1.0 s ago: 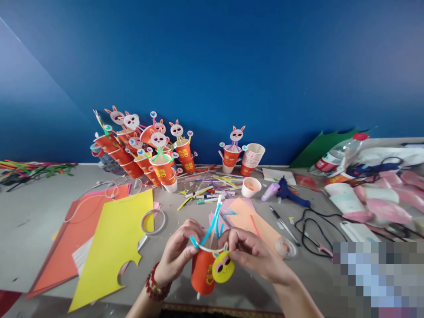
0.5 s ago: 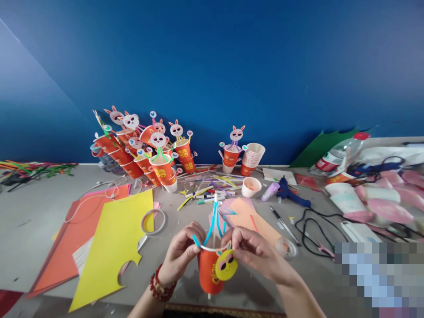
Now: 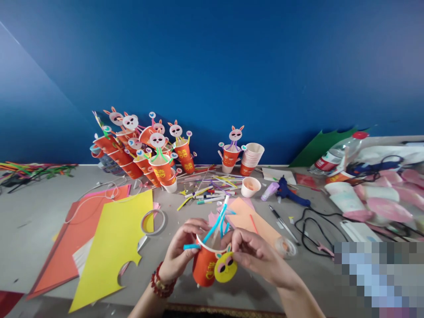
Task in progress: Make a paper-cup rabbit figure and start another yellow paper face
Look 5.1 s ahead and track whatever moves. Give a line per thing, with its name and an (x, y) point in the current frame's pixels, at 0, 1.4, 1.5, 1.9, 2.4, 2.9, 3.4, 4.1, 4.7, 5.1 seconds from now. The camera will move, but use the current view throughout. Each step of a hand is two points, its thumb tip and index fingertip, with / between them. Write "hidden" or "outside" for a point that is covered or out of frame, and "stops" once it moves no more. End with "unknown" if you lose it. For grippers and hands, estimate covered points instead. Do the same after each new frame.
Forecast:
red paper cup with blue straw arms: (206, 264) (204, 266) (205, 268) (208, 278) (212, 285) (213, 282) stops
yellow paper rabbit face: (225, 268) (220, 271) (221, 273) (227, 264) (232, 219) (226, 216) stops
left hand: (195, 249)/(202, 235) (219, 216)/(214, 226) (218, 216)/(214, 227) (217, 218)/(221, 218) (222, 226)/(228, 226) (222, 226)/(229, 221) stops
right hand: (233, 252)/(236, 255) (227, 258)/(232, 264) (228, 258)/(234, 265) (238, 250)/(242, 256) (239, 211)/(243, 218) (234, 214)/(238, 216) (230, 213)/(232, 212) stops

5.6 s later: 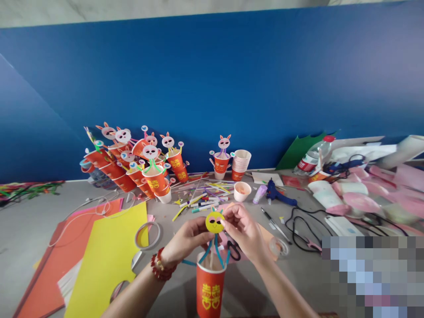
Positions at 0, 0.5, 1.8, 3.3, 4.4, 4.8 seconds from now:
red paper cup with blue straw arms: (211, 286) (211, 287) (212, 290) (211, 288) (209, 277) (208, 274)
left hand: (217, 234)/(221, 227) (218, 240)/(221, 230) (219, 241)/(222, 232) (216, 229)/(220, 231) (218, 226)/(219, 233) (218, 225)/(215, 225)
right hand: (222, 218)/(225, 218) (222, 220)/(225, 218) (223, 225)/(225, 224) (219, 230)/(220, 215) (219, 232)/(222, 211) (223, 230)/(224, 209)

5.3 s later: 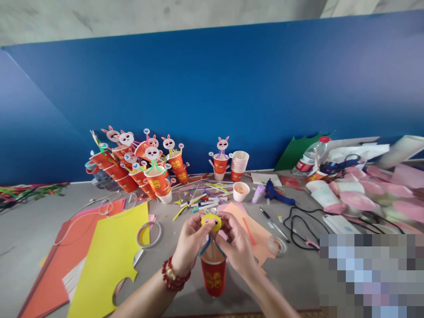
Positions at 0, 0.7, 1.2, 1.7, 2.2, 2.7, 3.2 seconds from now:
red paper cup with blue straw arms: (213, 272) (223, 271) (221, 238) (214, 239) (211, 239) stops
yellow paper rabbit face: (211, 223) (230, 214) (185, 205) (184, 202) (188, 197) (189, 198) (196, 201)
dark blue hot glue gun: (274, 193) (274, 193) (274, 193) (274, 193) (274, 192) (300, 176) (264, 246)
left hand: (216, 220)/(214, 221) (209, 261)/(218, 245) (202, 244)/(204, 244) (198, 239)/(196, 241) (196, 235)/(195, 236) (193, 235)/(194, 236) (198, 242)/(201, 243)
right hand: (213, 230)/(215, 216) (229, 225)/(229, 214) (245, 222)/(242, 217) (275, 192)/(276, 187) (274, 194)/(274, 188) (292, 178)/(289, 178) (266, 251)/(259, 240)

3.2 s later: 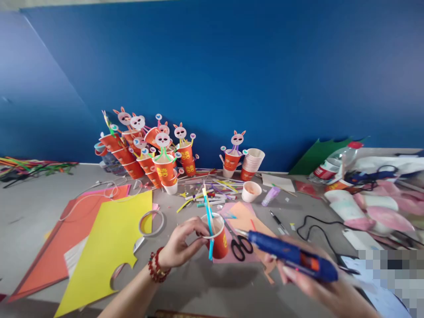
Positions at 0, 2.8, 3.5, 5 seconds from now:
red paper cup with blue straw arms: (217, 237) (209, 228) (216, 238) (214, 233)
yellow paper rabbit face: (205, 194) (215, 205) (204, 192) (220, 208)
dark blue hot glue gun: (288, 254) (265, 277) (291, 197) (285, 194)
left hand: (205, 238)/(208, 239) (204, 242)/(213, 242) (204, 240)/(208, 244) (212, 248)/(217, 244)
right hand: (284, 260)/(276, 246) (254, 283)/(263, 284) (290, 200)/(294, 195) (222, 241)/(222, 239)

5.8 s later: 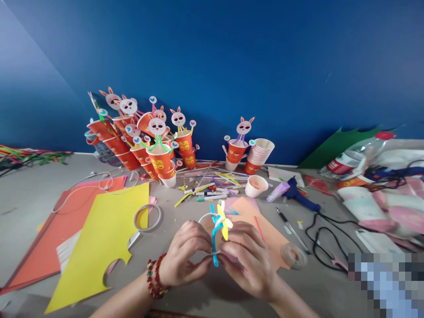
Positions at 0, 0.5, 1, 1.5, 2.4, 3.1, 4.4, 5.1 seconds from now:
red paper cup with blue straw arms: (213, 240) (226, 251) (221, 246) (223, 249) (218, 246) (218, 243) (209, 244) (209, 246)
yellow paper rabbit face: (224, 223) (196, 199) (213, 195) (215, 195) (225, 198) (225, 202) (226, 195) (224, 197)
left hand: (211, 258)/(214, 254) (204, 251)/(202, 248) (199, 236)/(203, 232) (202, 229)/(205, 227) (204, 227)/(208, 220) (206, 224)/(221, 227) (203, 219)/(221, 228) (201, 221)/(219, 234)
right hand: (223, 251)/(220, 251) (237, 237)/(230, 212) (224, 251)/(227, 215) (222, 259)/(226, 214) (212, 254)/(213, 222) (210, 250)/(216, 217) (209, 251)/(214, 217) (210, 252)/(211, 225)

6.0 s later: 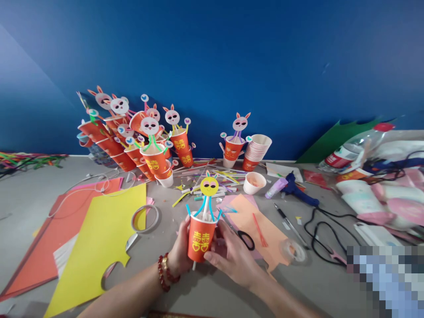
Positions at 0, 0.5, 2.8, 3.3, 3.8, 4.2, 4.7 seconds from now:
yellow paper rabbit face: (209, 186) (211, 187) (221, 211) stops
left hand: (192, 214)/(214, 230) (193, 214)/(214, 229) (186, 250)/(199, 226) (189, 248)/(202, 226) (191, 243)/(200, 221) (191, 244)/(201, 222) (190, 243)/(203, 224)
right hand: (204, 252)/(206, 224) (206, 248)/(206, 227) (202, 269)/(196, 261) (204, 267)/(199, 260) (206, 264)/(201, 254) (207, 263)/(201, 251) (208, 266)/(203, 249)

